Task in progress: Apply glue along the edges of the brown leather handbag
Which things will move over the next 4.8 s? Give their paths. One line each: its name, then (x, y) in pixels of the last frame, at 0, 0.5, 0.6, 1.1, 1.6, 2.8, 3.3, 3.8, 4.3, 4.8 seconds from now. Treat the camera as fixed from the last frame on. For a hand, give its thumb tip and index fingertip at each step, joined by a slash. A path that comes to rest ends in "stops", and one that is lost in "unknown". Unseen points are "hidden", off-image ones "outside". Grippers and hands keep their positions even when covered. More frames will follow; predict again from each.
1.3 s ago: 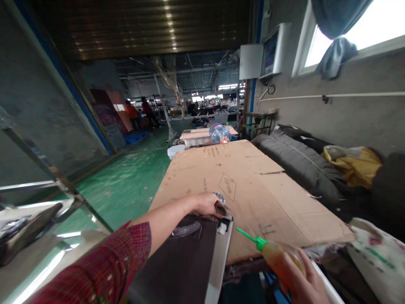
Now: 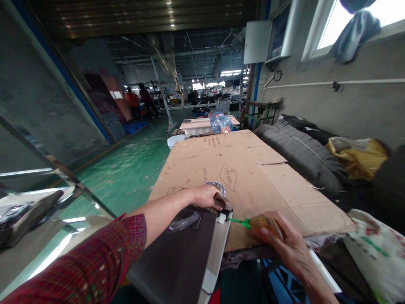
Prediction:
glue bottle with green nozzle: (261, 226) (261, 227) (262, 226) (260, 245) (261, 257) (258, 287) (258, 284) (259, 291) (257, 289) (251, 296)
left hand: (223, 213)/(223, 211) (222, 213)/(222, 211) (221, 213)/(222, 211) (220, 213)/(223, 212) (220, 214)/(223, 212) (221, 215)/(225, 213) (223, 216)/(224, 213) (218, 210)/(215, 205) (207, 205)/(211, 202) (198, 208)/(204, 203)
right hand: (262, 224)/(259, 221) (261, 225)/(258, 221) (262, 226)/(259, 222) (260, 245)/(257, 237) (260, 263)/(257, 254) (257, 292)/(256, 289) (256, 286)/(256, 291) (256, 285)/(258, 294) (253, 285)/(256, 295) (249, 292)/(250, 297)

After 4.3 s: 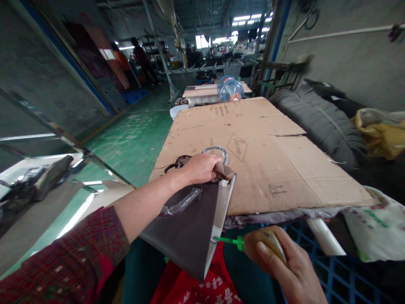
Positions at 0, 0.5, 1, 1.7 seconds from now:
brown leather handbag: (187, 216) (187, 217) (188, 194) (210, 205)
glue bottle with green nozzle: (261, 247) (255, 253) (291, 244) (293, 229)
left hand: (213, 174)/(217, 172) (205, 176)/(211, 171) (190, 156)/(187, 155) (204, 193)/(216, 184)
right hand: (258, 244)/(259, 251) (254, 250)/(253, 253) (291, 244)/(283, 230) (293, 227)/(289, 220)

